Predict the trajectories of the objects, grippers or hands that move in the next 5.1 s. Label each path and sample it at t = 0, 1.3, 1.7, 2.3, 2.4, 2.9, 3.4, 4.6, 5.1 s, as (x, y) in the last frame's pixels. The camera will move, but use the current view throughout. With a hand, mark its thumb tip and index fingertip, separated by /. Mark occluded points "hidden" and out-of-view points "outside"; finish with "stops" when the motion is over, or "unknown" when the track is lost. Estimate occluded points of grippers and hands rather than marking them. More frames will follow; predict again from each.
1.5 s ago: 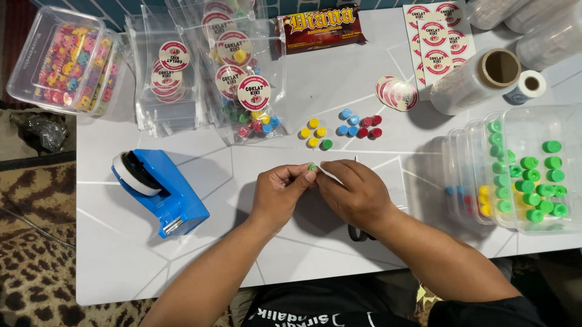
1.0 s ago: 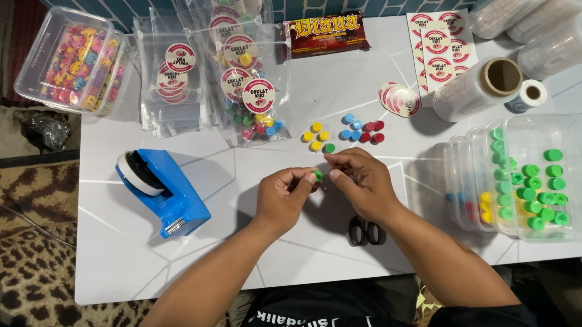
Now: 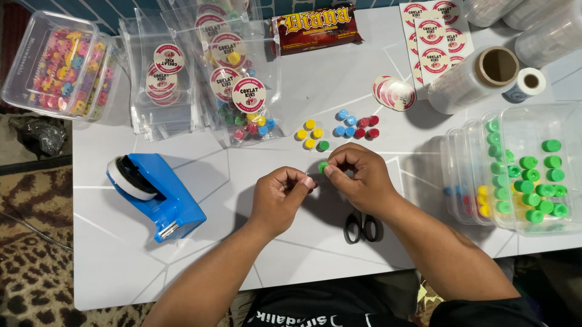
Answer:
green round candy: (323, 167) (321, 173) (318, 183) (323, 180) (323, 180) (326, 181) (323, 184) (310, 170) (312, 172)
left hand: (310, 179)/(311, 183) (301, 185)/(308, 180) (310, 177)/(311, 177) (323, 185)/(322, 179) (322, 182)/(321, 178) (324, 181)/(325, 178) (317, 187)/(318, 176) (306, 172)/(307, 170) (310, 173)/(308, 173)
right hand: (327, 166)/(330, 169) (321, 177)/(325, 176) (319, 187)/(324, 186) (323, 184)/(325, 186) (323, 183)/(326, 186) (325, 185)/(326, 186) (325, 189)/(329, 190) (340, 162)/(330, 160) (323, 177)/(321, 177)

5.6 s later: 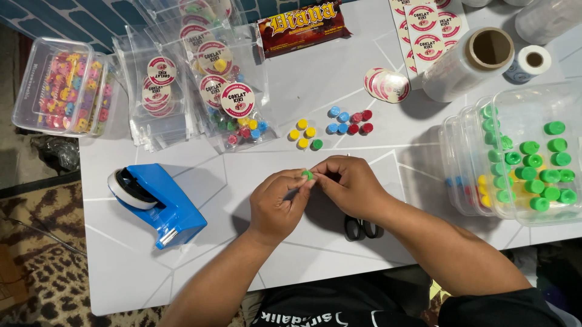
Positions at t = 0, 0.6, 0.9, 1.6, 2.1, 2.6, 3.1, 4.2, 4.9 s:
green round candy: (307, 174) (308, 178) (313, 186) (311, 187) (310, 190) (304, 182) (307, 183) (309, 187) (306, 189)
left hand: (310, 180)/(306, 182) (304, 181)/(303, 166) (316, 188)/(320, 169) (317, 187)/(317, 173) (315, 190)/(308, 176) (309, 185)/(302, 176) (310, 185)/(309, 174) (313, 188)/(315, 172) (314, 190)/(309, 179)
right hand: (315, 174)/(311, 179) (305, 178)/(302, 184) (311, 185)/(313, 192) (312, 182)/(316, 192) (308, 182)/(312, 194) (304, 179)/(305, 194) (308, 178)/(309, 190) (312, 182)/(316, 191) (307, 186)/(312, 195)

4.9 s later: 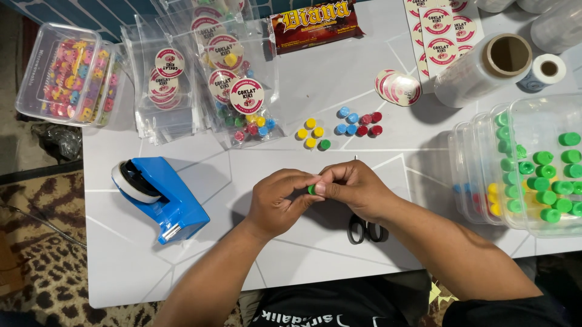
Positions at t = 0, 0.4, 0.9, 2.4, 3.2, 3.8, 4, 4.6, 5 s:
green round candy: (312, 189) (312, 187) hidden (314, 155) stops
clear plastic film strip: hidden hidden hidden hidden (396, 208) (398, 214) (410, 218) (343, 226) (335, 199)
left hand: (321, 191)/(317, 179) (320, 191)/(313, 179) (311, 186)/(308, 185) (285, 182)/(288, 171) (290, 189)/(295, 178) (290, 190)/(295, 178) (293, 192)/(298, 180) (314, 213)/(338, 196) (311, 193)/(323, 194)
right hand: (314, 187)/(318, 196) (315, 180)/(319, 195) (316, 190)/(319, 189) (423, 191)/(417, 185) (408, 202)/(412, 199) (422, 214)/(426, 218) (429, 217)/(427, 225) (375, 220)/(377, 222) (372, 206)/(372, 213)

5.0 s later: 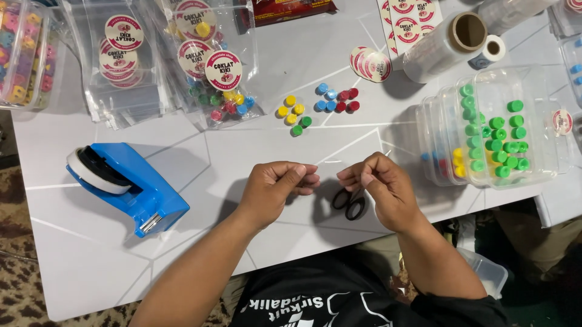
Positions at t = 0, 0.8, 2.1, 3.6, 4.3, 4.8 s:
black-handled scissors: (356, 193) (368, 194) hidden (360, 241) (333, 215) (328, 208)
clear plastic film strip: (327, 173) (324, 176) (329, 179) (315, 175) (311, 174) (304, 171)
left hand: (303, 168)/(314, 169) (307, 169)/(319, 179) (314, 174)/(312, 173) (300, 178)/(291, 164) (299, 176)/(290, 163) (296, 175)/(288, 163)
right hand: (363, 176)/(364, 182) (371, 219)/(374, 215) (347, 175)/(360, 166) (381, 261)/(371, 276) (340, 227)/(341, 253) (333, 221)/(335, 247)

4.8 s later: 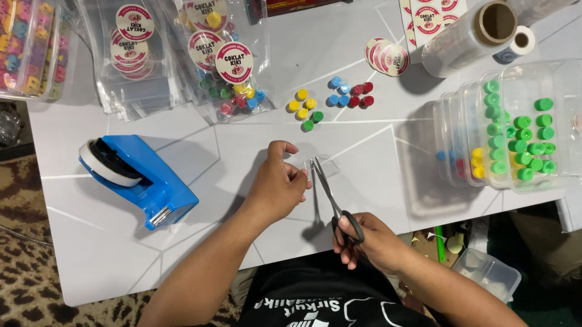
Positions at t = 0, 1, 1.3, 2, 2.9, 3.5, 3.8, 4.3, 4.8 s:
green round candy: (522, 122) (522, 122) (522, 122) hidden (303, 152) (303, 149) (304, 153) (306, 163) (310, 168)
black-handled scissors: (335, 205) (323, 202) (329, 204) stops
clear plastic film strip: (311, 167) (269, 163) hidden hidden (295, 147) (307, 155) (314, 164) (316, 161) (310, 162)
left hand: (304, 170)/(296, 158) (275, 164)/(266, 152) (284, 169)/(273, 155) (307, 171)/(300, 144) (291, 148)/(277, 133) (302, 155)/(283, 136) (303, 159)/(282, 133) (305, 166)/(286, 134) (312, 173)/(293, 141)
right hand: (340, 219)/(341, 244) (336, 221)/(351, 213) (413, 190)/(406, 189) (558, 120)/(568, 96) (305, 156)/(307, 143) (307, 151)/(312, 143) (310, 158)/(312, 136) (316, 149)/(317, 126) (312, 149)/(311, 162)

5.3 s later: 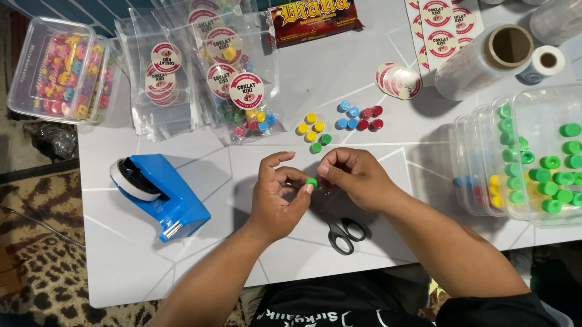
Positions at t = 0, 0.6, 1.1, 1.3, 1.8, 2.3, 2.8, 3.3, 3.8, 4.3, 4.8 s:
green round candy: (311, 183) (303, 171) (301, 169) (301, 170) (312, 172) (319, 166) (308, 168) (313, 166) (313, 173) (315, 170) (317, 176)
clear plastic film strip: (319, 183) (313, 180) (307, 178) (305, 177) (313, 179) (314, 179) hidden hidden hidden hidden hidden
left hand: (309, 187)/(292, 157) (304, 174)/(285, 161) (303, 172)/(283, 154) (298, 172)/(277, 156) (309, 177)/(290, 160) (307, 175)/(307, 179) (305, 173)/(309, 176) (298, 183)/(308, 173) (309, 176)/(309, 176) (309, 176)/(312, 176) (313, 187)/(310, 164)
right hand: (319, 169)/(322, 179) (313, 176)/(312, 174) (312, 180)/(306, 176) (325, 170)/(317, 160) (316, 173)/(317, 171) (322, 167)/(324, 168) (313, 170)/(318, 169) (317, 170)/(322, 166) (315, 178)/(317, 181) stops

